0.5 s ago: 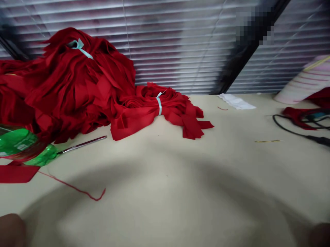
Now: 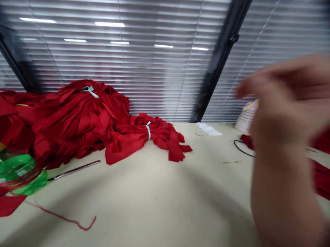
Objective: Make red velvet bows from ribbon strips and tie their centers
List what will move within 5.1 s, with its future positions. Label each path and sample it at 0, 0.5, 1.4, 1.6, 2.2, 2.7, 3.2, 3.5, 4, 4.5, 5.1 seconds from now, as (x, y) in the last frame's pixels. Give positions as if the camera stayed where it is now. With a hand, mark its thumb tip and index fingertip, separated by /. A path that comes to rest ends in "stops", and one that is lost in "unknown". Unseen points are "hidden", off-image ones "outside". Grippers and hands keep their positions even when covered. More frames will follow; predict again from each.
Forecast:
red velvet ribbon strip: hidden hidden (212, 103) (236, 91) (196, 148) (158, 180) (155, 190) (160, 195) (158, 212) (156, 216) (154, 216)

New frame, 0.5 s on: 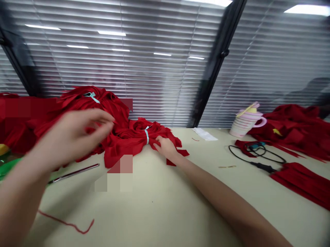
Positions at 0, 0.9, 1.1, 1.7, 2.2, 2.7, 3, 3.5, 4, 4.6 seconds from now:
red velvet ribbon strip: hidden (205, 111) (224, 102) (189, 152) (156, 184) (153, 195) (158, 199) (156, 216) (154, 220) (152, 220)
right hand: (154, 144)/(155, 140) (217, 104)/(220, 108) (234, 99)/(240, 105) (203, 140)/(199, 135) (218, 182)/(214, 183) (207, 183)/(214, 186) (223, 191)/(206, 182) (158, 218)/(161, 225) (158, 231)/(161, 234) (157, 236)/(159, 239)

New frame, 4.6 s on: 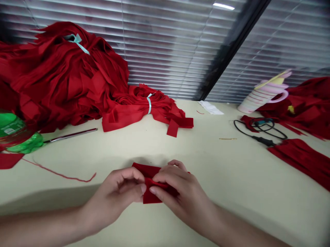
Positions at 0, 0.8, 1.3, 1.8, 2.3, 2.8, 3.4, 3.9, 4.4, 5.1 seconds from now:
red velvet ribbon strip: (150, 176) (148, 175) (148, 175) (148, 174) (147, 175) (157, 186) (159, 154) (140, 163) (130, 163) (123, 158)
left hand: (148, 185)/(146, 189) (150, 186)/(148, 192) (149, 191)/(146, 198) (152, 194)/(148, 203) (150, 193)/(148, 201) (129, 178)/(130, 186) (122, 146)/(118, 152) (105, 151)/(100, 155) (99, 146)/(95, 150) (159, 174)/(165, 181)
right hand: (153, 187)/(155, 190) (153, 187)/(152, 181) (155, 186)/(158, 191) (158, 189)/(161, 195) (157, 189)/(161, 194) (169, 194)/(176, 194) (182, 150)/(200, 157) (170, 164)/(174, 165) (165, 168)/(163, 173) (166, 169)/(163, 174)

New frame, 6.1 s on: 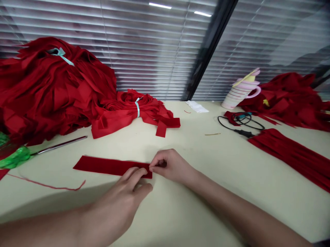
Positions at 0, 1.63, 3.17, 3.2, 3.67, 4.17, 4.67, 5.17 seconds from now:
red velvet ribbon strip: (113, 167) (124, 165) (145, 176) (145, 178) (128, 165) (139, 156) (131, 172) (129, 172)
left hand: (126, 199)/(151, 189) (103, 150)/(103, 153) (147, 194)/(147, 189) (146, 190)/(146, 187) unknown
right hand: (153, 169)/(150, 171) (158, 158)/(157, 163) (145, 197)/(145, 177) (147, 194)/(145, 177) (183, 130)/(182, 126) (216, 128)/(181, 136) (160, 154)/(162, 156) (138, 166)/(132, 161)

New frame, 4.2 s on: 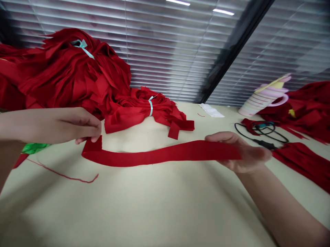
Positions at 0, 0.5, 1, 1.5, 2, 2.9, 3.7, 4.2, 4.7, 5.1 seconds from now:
red velvet ribbon strip: (155, 156) (147, 172) (143, 171) (141, 172) (141, 172) (141, 172) (140, 173) (140, 173) (140, 172) (137, 170)
right hand: (251, 136)/(203, 140) (177, 157)/(179, 159) (152, 166)/(145, 160) (149, 167)/(147, 170) (150, 166)/(144, 170) (149, 167)/(144, 170) (149, 168)/(144, 171) (148, 171)/(144, 171) (148, 171)/(146, 174) (148, 171)/(143, 172)

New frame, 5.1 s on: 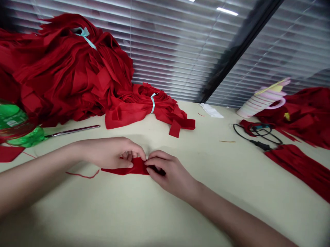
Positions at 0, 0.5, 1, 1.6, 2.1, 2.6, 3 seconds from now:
red velvet ribbon strip: (139, 167) (141, 166) (143, 166) (144, 166) (146, 170) (147, 168) (148, 168)
left hand: (133, 166)/(147, 167) (140, 158)/(147, 163) (146, 162)/(150, 165) (144, 157)/(151, 158) (142, 168)/(143, 174) stops
right hand: (150, 168)/(145, 168) (150, 168)/(146, 170) (152, 169)/(149, 170) (152, 165)/(157, 173) (152, 168)/(155, 174) (152, 169)/(156, 173) (157, 166)/(155, 166)

